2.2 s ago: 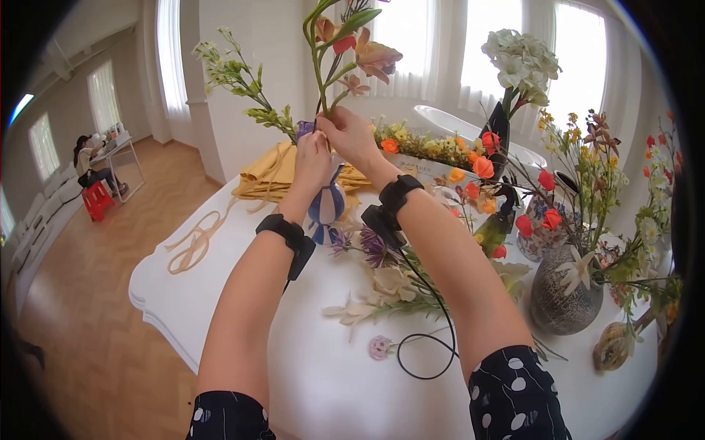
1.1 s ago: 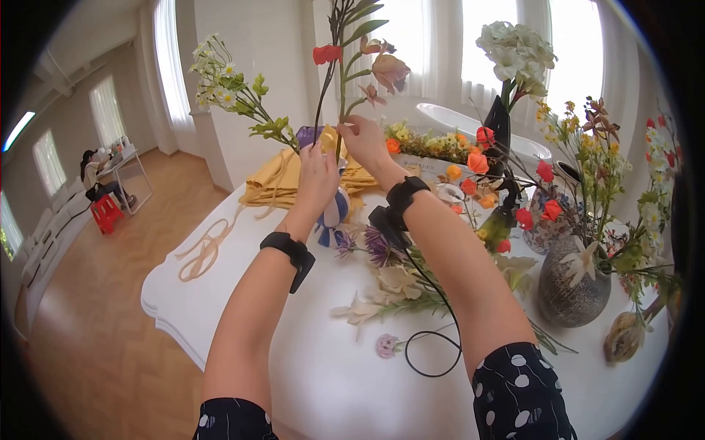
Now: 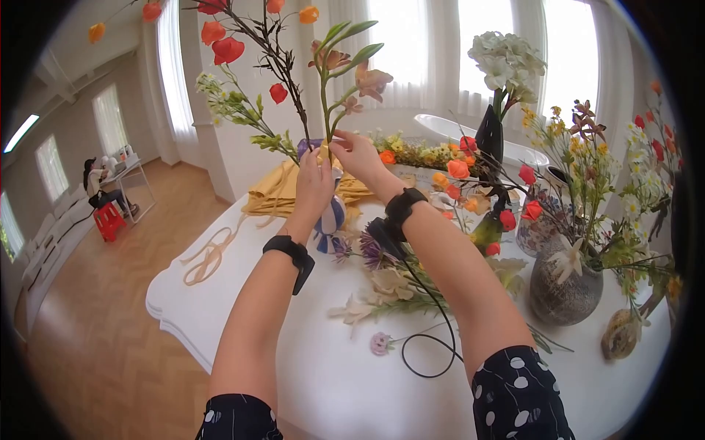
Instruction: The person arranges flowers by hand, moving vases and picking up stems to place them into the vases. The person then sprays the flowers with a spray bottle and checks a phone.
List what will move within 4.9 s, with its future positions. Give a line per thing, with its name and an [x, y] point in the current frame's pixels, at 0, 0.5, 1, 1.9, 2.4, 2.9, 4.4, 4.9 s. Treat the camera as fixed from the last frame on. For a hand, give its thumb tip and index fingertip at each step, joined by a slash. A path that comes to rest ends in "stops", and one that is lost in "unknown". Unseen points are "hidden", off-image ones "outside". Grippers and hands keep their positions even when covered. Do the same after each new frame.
dark branch with red-orange lantern flowers: [281, 60] [288, 57] [304, 67] [342, 70] [332, 69] [339, 73] [359, 87] [359, 87]
peach orchid stem with green buds: [331, 75] [332, 80] [336, 86] [331, 81] [327, 81] [330, 83] [347, 97] [347, 97]
left hand: [326, 161]/[318, 150] [324, 155]/[320, 143] [325, 158]/[324, 140] [326, 160]/[332, 147] [316, 164]/[320, 148] [314, 168]/[323, 153] [327, 302]/[330, 290] [329, 300]/[335, 291]
right hand: [330, 145]/[334, 133] [325, 138]/[331, 136] [329, 143]/[328, 140] [325, 139]/[326, 135] [325, 139]/[327, 136] [325, 143]/[330, 139] [479, 392]/[476, 372] [534, 327]/[533, 324]

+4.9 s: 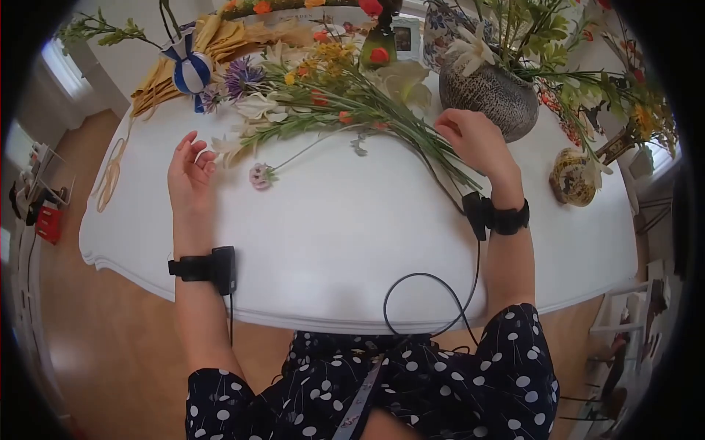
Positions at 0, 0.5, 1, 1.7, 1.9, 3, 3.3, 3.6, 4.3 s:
purple spiky flower stem: [314, 88] [318, 85] [328, 70] [211, 125] [181, 140] hidden hidden hidden [112, 9]
left hand: [187, 145]/[195, 135] [255, 155]/[273, 149] [264, 161]/[280, 153] [259, 157]/[280, 139] [281, 168]/[296, 127] unknown
right hand: [445, 129]/[444, 128] [421, 146]/[426, 136] [432, 103]/[436, 93] [370, 153]/[371, 144] [349, 174]/[339, 170] [338, 197]/[329, 182] stops

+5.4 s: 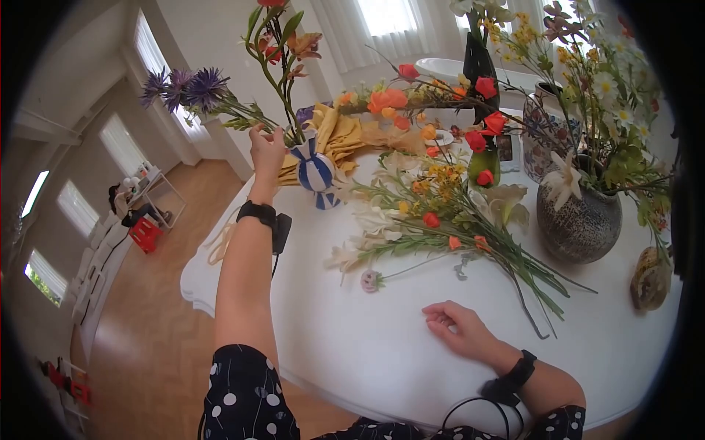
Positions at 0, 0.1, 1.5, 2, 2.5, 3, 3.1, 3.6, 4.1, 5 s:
yellow flower sprig: [460, 200] [460, 200] [475, 210] [477, 193] [439, 228] [417, 253] [411, 250] [395, 238] [374, 220] [388, 218]
left hand: [281, 128]/[265, 126] [281, 133]/[264, 130] [435, 262]/[446, 260] [435, 262]/[447, 260] [434, 258]/[445, 245] [432, 264]/[445, 243] [433, 265]/[446, 244] [423, 253]/[437, 243] [402, 239]/[414, 226] [417, 247]/[426, 250]
right hand: [432, 326]/[427, 313] [432, 326]/[428, 313] [513, 258]/[514, 244] [523, 250]/[522, 238] [493, 267]/[497, 258] [475, 287]/[477, 276] [473, 287]/[476, 276] [477, 282]/[479, 270] [474, 284]/[471, 277] [455, 302]/[447, 310]

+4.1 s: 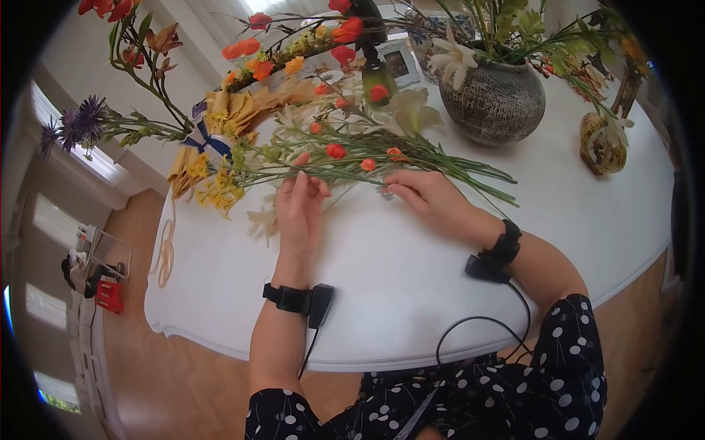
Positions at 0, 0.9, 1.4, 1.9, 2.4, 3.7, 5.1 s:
yellow flower sprig: [275, 170] [283, 164] [257, 168] [241, 180] [191, 190] [71, 107] [166, 19]
left hand: [299, 172]/[308, 156] [321, 177]/[334, 178] [290, 175]/[304, 174] [256, 180]/[272, 179] [208, 187]/[223, 178] [99, 103]/[104, 113] [168, 32]/[160, 37]
right hand: [394, 190]/[389, 186] [384, 218]/[381, 230] [388, 220]/[389, 232] [388, 220]/[386, 230] [392, 209]/[388, 225] stops

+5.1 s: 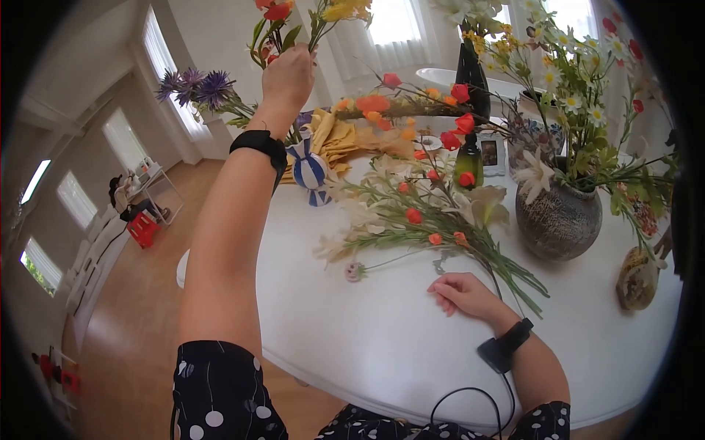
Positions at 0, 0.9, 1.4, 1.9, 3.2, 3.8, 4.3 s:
yellow flower sprig: [314, 42] [320, 53] [320, 71] [313, 67] [319, 72] [282, 81] [266, 92]
left hand: [313, 56]/[304, 56] [321, 71]/[316, 73] [319, 97]/[318, 98] [315, 96]/[311, 97] [330, 116]/[330, 109] [317, 106]/[297, 99] [326, 112]/[307, 103]

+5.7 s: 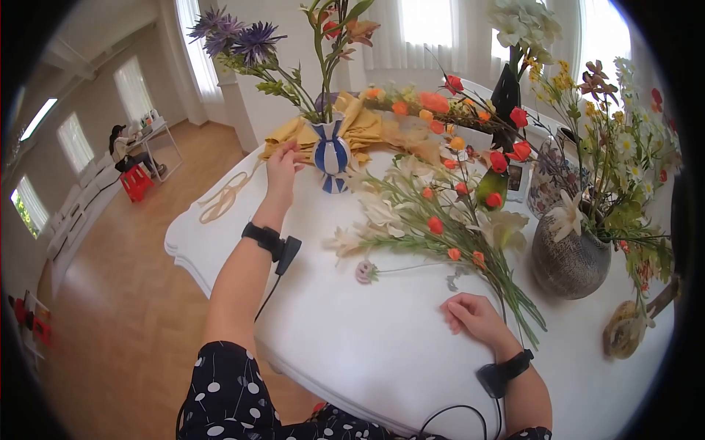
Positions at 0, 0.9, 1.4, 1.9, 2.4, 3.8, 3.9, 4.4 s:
yellow flower sprig: [289, 71] [305, 57] [319, 45] [305, 41] [279, 66] [310, 44] [312, 45] [300, 62]
left hand: [294, 150]/[298, 142] [307, 106]/[318, 101] [304, 103]/[318, 106] [310, 100]/[323, 105] [305, 99]/[307, 104] [315, 94]/[322, 102] [315, 94]/[324, 101] [315, 111]/[324, 106]

